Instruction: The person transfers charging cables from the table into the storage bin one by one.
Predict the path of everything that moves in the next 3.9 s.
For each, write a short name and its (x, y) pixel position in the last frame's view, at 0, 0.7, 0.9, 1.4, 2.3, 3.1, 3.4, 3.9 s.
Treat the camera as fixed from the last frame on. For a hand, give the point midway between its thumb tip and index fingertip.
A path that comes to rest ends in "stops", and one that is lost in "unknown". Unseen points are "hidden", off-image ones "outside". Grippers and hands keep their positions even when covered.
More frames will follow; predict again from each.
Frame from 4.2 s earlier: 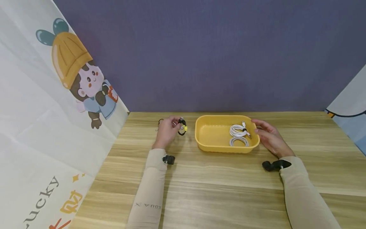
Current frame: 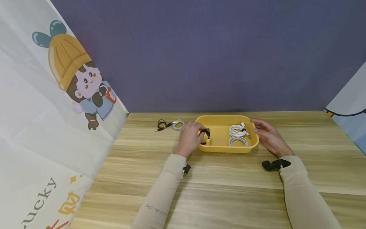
left hand: (207, 131) (208, 135) (207, 138) (207, 136) (209, 136) (210, 136) (211, 132) (197, 120)

